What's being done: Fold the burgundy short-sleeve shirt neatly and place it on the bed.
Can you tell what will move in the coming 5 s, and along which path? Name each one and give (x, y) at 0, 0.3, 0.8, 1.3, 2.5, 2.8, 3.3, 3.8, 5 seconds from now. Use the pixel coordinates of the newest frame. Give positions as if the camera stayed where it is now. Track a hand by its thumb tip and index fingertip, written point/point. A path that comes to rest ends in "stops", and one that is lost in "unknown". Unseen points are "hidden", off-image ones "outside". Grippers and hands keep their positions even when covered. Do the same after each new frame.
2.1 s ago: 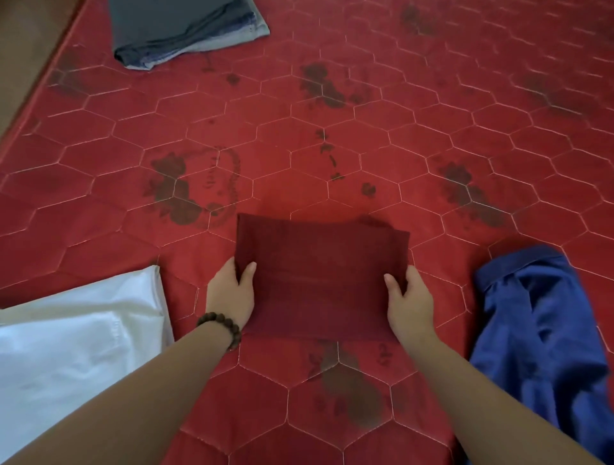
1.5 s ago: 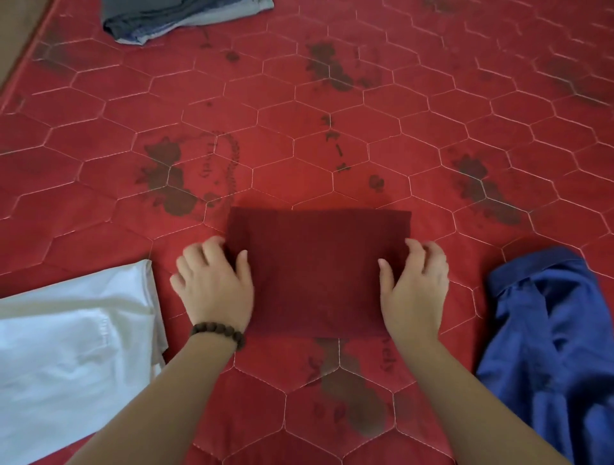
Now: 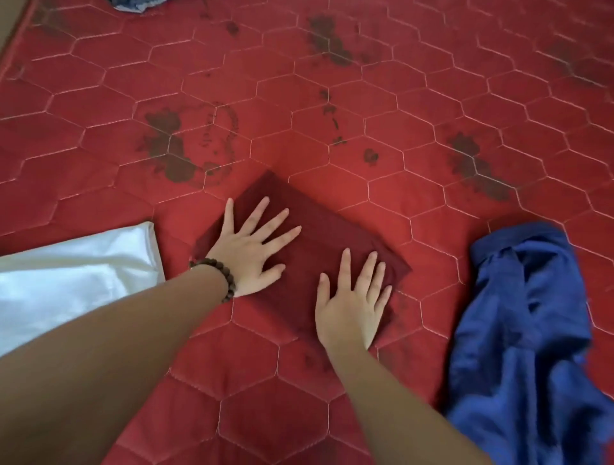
burgundy short-sleeve shirt: (303, 261) (297, 257) (291, 253) (323, 317) (293, 311) (287, 311) (291, 311) (288, 308) (292, 312)
left hand: (284, 265)/(297, 225) (326, 366)/(347, 302) (330, 320)/(345, 290) (257, 289)/(282, 283) (237, 283)/(236, 293) (210, 292)/(193, 270) (214, 268)/(215, 274) (213, 259)/(214, 263) (243, 311)/(229, 274)
right hand: (323, 278)/(347, 252) (396, 291)/(362, 252) (381, 265)/(352, 248) (377, 248)/(361, 246) (253, 247)/(259, 232) (278, 254)/(288, 231) (335, 279)/(339, 280) (328, 275)/(327, 276) (339, 306)/(358, 262)

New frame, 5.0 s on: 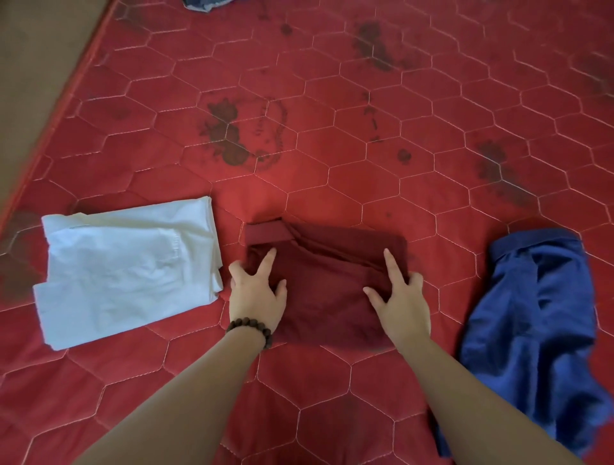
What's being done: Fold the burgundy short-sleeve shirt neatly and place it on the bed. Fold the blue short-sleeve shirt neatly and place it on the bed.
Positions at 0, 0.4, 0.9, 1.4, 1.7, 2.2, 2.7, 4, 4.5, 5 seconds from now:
burgundy short-sleeve shirt: (326, 286) (309, 278) (166, 262) (188, 258) stops
blue short-sleeve shirt: (530, 345) (530, 345) (530, 345) (530, 345) (530, 345) (530, 345) (530, 345) (530, 345) (581, 364) hidden
left hand: (283, 281)/(273, 248) (248, 271)/(242, 237) (64, 272)/(42, 237) (60, 266)/(44, 242) (123, 274)/(110, 237) (131, 273)/(115, 236) (95, 290)/(86, 243) (540, 283)/(495, 241) (546, 258)/(549, 270) unknown
right hand: (366, 286)/(387, 249) (340, 274)/(339, 250) (162, 238)/(164, 213) (192, 231)/(205, 210) (133, 277)/(132, 247) (176, 263)/(177, 234) (188, 267)/(190, 225) (591, 285)/outside outside unknown

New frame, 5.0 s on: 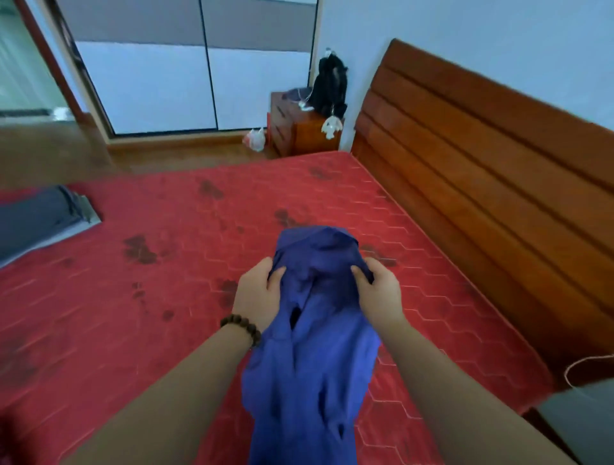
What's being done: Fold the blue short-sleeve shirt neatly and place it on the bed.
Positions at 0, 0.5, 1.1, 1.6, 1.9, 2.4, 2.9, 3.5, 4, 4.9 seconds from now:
blue short-sleeve shirt: (312, 350) (402, 299) (442, 276) (493, 308) (485, 302) (479, 274) (594, 286) (595, 260) (574, 297) (602, 227)
left hand: (277, 267)/(276, 276) (353, 129)/(339, 159) (436, 153)/(425, 116) (440, 37)/(428, 80) (388, 74)/(379, 87) (423, 32)/(369, 53) outside/(517, 45) (472, 88)/(470, 44) (502, 90)/(524, 80) (488, 35)/(483, 62)
right hand: (354, 269)/(351, 276) (435, 150)/(443, 151) (491, 65)/(505, 50) (612, 28)/(606, 39) outside (602, 50)/outside (583, 0)/outside outside outside outside

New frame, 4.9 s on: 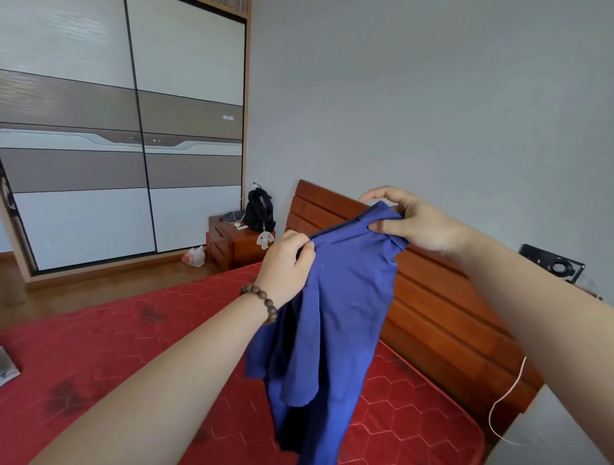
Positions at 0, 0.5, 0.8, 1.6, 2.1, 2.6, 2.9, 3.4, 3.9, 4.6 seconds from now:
blue short-sleeve shirt: (328, 326) (311, 341) (311, 343) (284, 349) (306, 345) (320, 381) outside outside outside outside
left hand: (312, 242)/(306, 259) (299, 246)/(284, 262) (286, 275)/(271, 277) (276, 291)/(242, 297) (260, 347)/(238, 353) (196, 322)/(174, 342) (149, 426)/(137, 413) outside outside (159, 442)/(159, 448)
right hand: (373, 226)/(362, 211) (371, 232)/(363, 228) (368, 232)/(355, 229) (356, 225)/(345, 223) (360, 222)/(348, 220) (418, 256)/(414, 233) (453, 359)/(446, 334) outside (321, 405)/(321, 397) (260, 374)/(259, 370)

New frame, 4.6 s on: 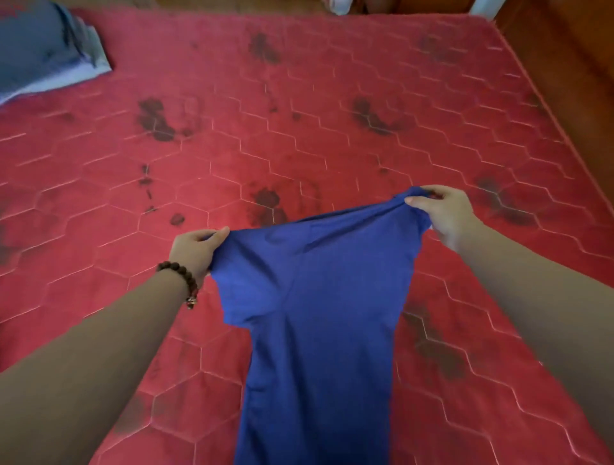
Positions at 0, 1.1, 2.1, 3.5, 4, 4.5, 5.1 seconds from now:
blue short-sleeve shirt: (324, 331) (325, 315) (337, 311) (333, 331) (327, 340) stops
left hand: (228, 228)/(229, 235) (234, 232)/(218, 237) (256, 286)/(240, 277) (256, 318)/(273, 287) (276, 326)/(290, 304) (286, 308)/(295, 291) (307, 322)/(301, 284)
right hand: (406, 204)/(407, 196) (328, 241)/(332, 216) (263, 251)/(256, 228) (309, 251)/(320, 252) (288, 284)/(276, 265) (303, 290)/(289, 271) (346, 236)/(347, 212)

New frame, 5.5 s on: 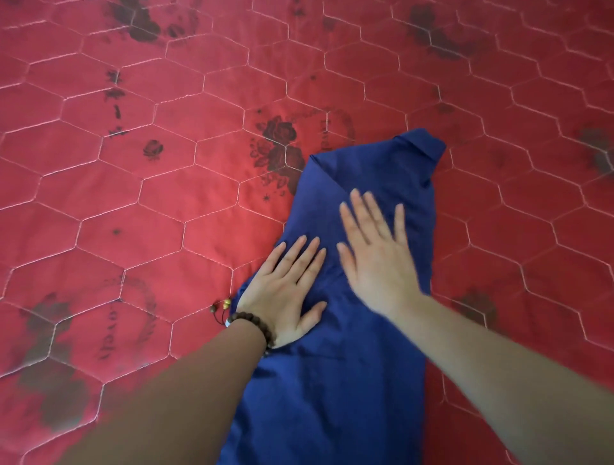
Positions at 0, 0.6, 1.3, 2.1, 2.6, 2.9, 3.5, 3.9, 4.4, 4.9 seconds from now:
blue short-sleeve shirt: (345, 316) (345, 316) (345, 316) (345, 316) (322, 316) (334, 292) (339, 288) (343, 268) (326, 275) (336, 263)
left hand: (321, 301)/(317, 251) (279, 380)/(285, 333) outside/(223, 438) outside outside outside (283, 321)/(269, 320) (286, 200)/(286, 204) (275, 203)/(272, 222) (272, 299)/(269, 309)
right hand: (342, 241)/(347, 206) (343, 352)/(358, 317) outside outside outside outside (405, 332)/(411, 332) (478, 233)/(477, 238) (427, 232)/(430, 250) (409, 334)/(410, 347)

